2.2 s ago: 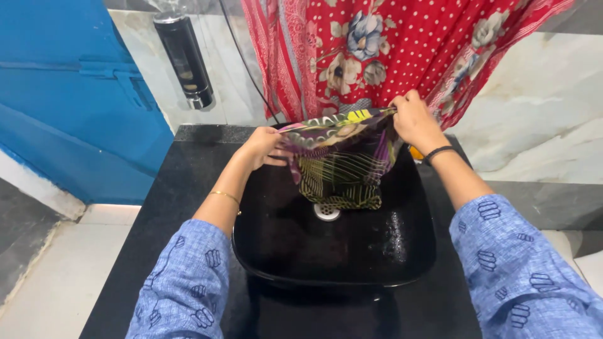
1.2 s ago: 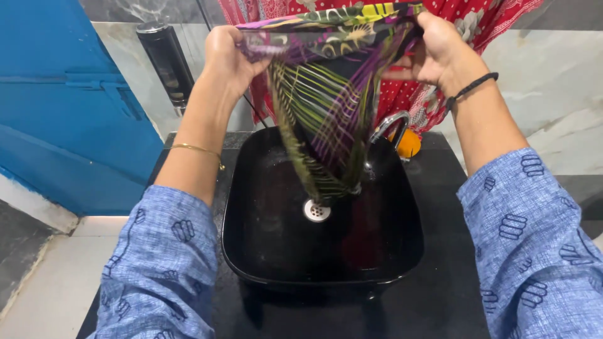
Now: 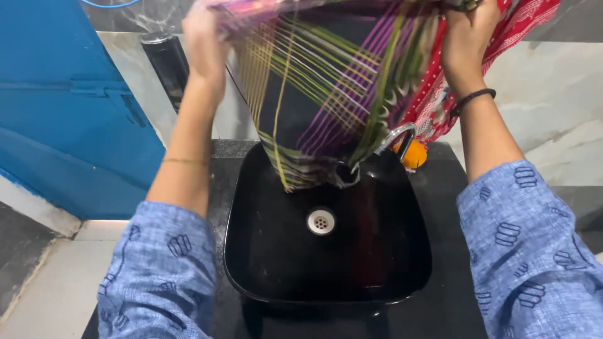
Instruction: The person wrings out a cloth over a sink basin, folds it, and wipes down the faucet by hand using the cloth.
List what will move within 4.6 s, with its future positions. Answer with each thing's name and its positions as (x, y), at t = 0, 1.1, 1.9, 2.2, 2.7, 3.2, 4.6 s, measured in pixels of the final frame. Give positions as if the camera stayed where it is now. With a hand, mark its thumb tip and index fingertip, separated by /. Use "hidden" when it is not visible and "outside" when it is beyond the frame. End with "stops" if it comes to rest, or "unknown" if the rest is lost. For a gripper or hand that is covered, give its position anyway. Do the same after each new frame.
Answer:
multicolored patterned cloth: (325, 85) (313, 120) (316, 154) (317, 189) (314, 222) (313, 223) (329, 139)
left hand: (227, 32)/(232, 17) (219, 47)/(233, 60) (223, 69)/(232, 75) (245, 131)/(258, 130) (283, 189)/(287, 178) (275, 190)/(272, 186) (311, 101)/(314, 84)
right hand: (447, 12)/outside (399, 58)/(392, 50) (399, 85)/(394, 85) (381, 138)/(374, 133) (341, 186)/(341, 175) (348, 195)/(354, 192) (363, 97)/(353, 70)

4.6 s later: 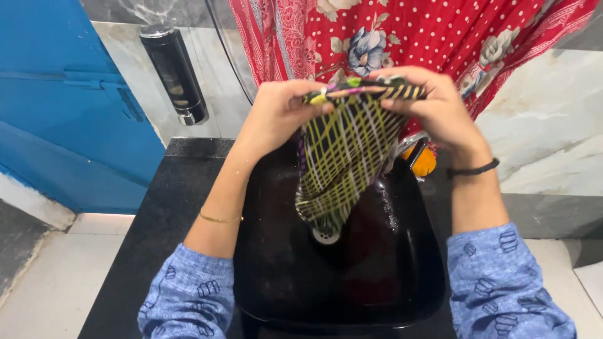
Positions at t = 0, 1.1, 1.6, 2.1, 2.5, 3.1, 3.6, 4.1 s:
multicolored patterned cloth: (347, 151) (337, 232) (327, 212) (328, 198) (323, 192) (303, 201) (292, 226) (292, 214)
left hand: (328, 110)/(331, 90) (311, 263)/(316, 247) (296, 205)/(291, 195) (262, 169)/(255, 157) (264, 179)/(261, 158) (261, 180)/(259, 159) (261, 184)/(259, 158) (270, 184)/(263, 154)
right hand: (385, 106)/(376, 76) (375, 260)/(353, 252) (322, 225)/(322, 182) (295, 223)/(302, 191) (291, 185)/(307, 174) (270, 225)/(273, 203) (261, 266)/(261, 233) (256, 240)/(260, 211)

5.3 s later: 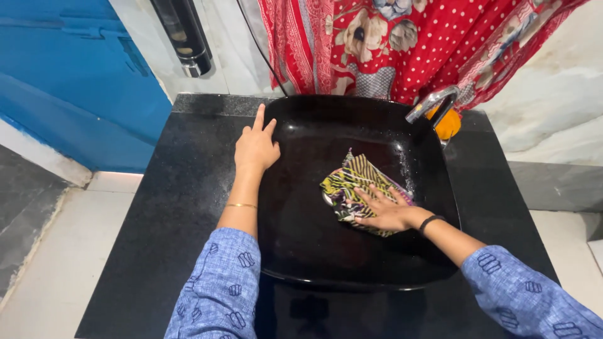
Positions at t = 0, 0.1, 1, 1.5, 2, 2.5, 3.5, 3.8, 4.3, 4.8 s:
multicolored patterned cloth: (366, 193) (369, 185) (319, 139) (323, 130) (388, 123) (312, 123) (297, 220) (320, 236) (453, 207) (422, 256)
left hand: (275, 147)/(274, 120) (273, 148)/(273, 122) (276, 146)/(273, 112) (275, 144)/(275, 114) (274, 145)/(269, 110) (282, 127)/(272, 108) (283, 149)/(281, 139) (274, 161)/(276, 149) (272, 201)/(272, 188) (286, 216)/(283, 201)
right hand: (357, 221)/(356, 190) (358, 210)/(357, 181) (280, 144)/(291, 128) (286, 139)/(292, 113) (356, 129)/(369, 105) (274, 135)/(286, 115) (279, 246)/(289, 228) (332, 251)/(325, 258) (496, 182)/(471, 184) (387, 261)/(386, 253)

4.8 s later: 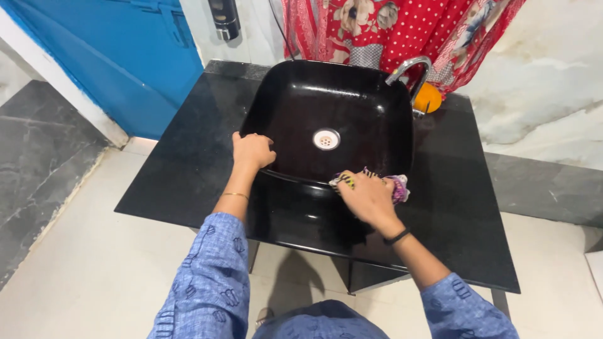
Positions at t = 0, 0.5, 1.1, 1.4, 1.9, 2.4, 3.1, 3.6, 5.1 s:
multicolored patterned cloth: (372, 186) (331, 190) (341, 198) (381, 198) (425, 213) (461, 149) (430, 172) (425, 157) (437, 180)
left hand: (270, 154)/(270, 144) (273, 154)/(268, 155) (271, 145)/(270, 141) (347, 208)/(361, 194) (411, 231)/(431, 214) (448, 154)/(453, 145) (437, 180)/(428, 163) (426, 162)/(421, 147) (445, 184)/(435, 166)
right hand: (341, 184)/(345, 184) (293, 198)/(298, 177) (337, 227)/(333, 218) (387, 245)/(380, 231) (448, 244)/(433, 232) (502, 151)/(490, 141) (433, 183)/(436, 163) (426, 162)/(430, 144) (443, 182)/(448, 163)

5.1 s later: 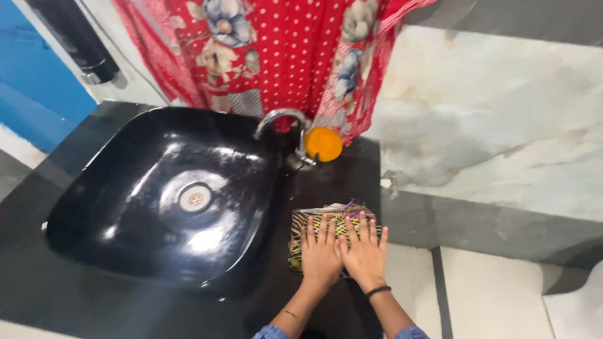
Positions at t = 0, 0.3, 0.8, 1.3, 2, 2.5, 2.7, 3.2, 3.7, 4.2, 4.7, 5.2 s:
multicolored patterned cloth: (334, 235) (345, 208) (348, 173) (349, 160) (349, 188) (335, 231) (330, 244) (324, 240) (313, 202) (312, 212) (306, 240) (299, 226)
left hand: (339, 241)/(332, 220) (349, 208)/(344, 190) (350, 169)/(343, 155) (348, 160)/(344, 146) (350, 196)/(345, 179) (339, 244)/(333, 221) (334, 256)/(324, 232) (326, 245)/(307, 227) (310, 204)/(293, 190) (313, 222)/(296, 202) (307, 253)/(288, 235) (297, 230)/(279, 219)
right hand: (342, 237)/(349, 215) (352, 208)/(359, 189) (352, 171)/(359, 155) (351, 159)/(358, 145) (355, 197)/(362, 181) (341, 242)/(353, 220) (336, 252)/(340, 227) (328, 244)/(324, 224) (311, 203)/(307, 187) (316, 221)/(312, 201) (310, 252)/(305, 228) (296, 229)/(289, 209)

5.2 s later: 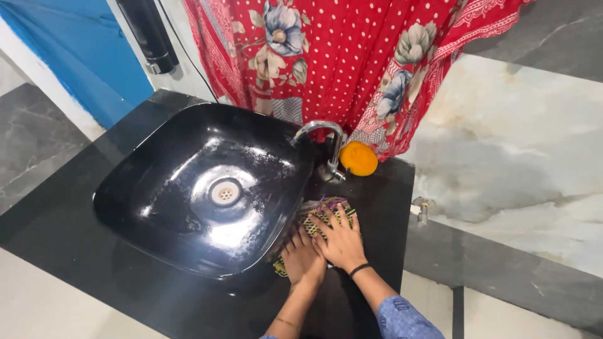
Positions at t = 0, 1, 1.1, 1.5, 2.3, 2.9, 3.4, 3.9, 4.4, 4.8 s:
multicolored patterned cloth: (318, 234) (328, 295) (332, 299) (344, 278) (357, 239) (351, 235) (323, 126) (329, 126) (326, 127) (324, 130)
left hand: (316, 237)/(299, 222) (332, 314)/(320, 281) (335, 323)/(325, 289) (349, 289)/(336, 262) (358, 256)/(349, 229) (344, 232)/(342, 225) (319, 127)/(318, 104) (324, 135)/(322, 124) (321, 130)/(316, 121) (312, 149)/(310, 112)
right hand: (315, 235)/(312, 214) (336, 312)/(344, 291) (341, 320)/(348, 298) (353, 284)/(359, 267) (363, 253)/(372, 236) (358, 231)/(363, 225) (328, 122)/(333, 106) (331, 134)/(333, 120) (330, 131)/(333, 120) (333, 140)/(335, 112)

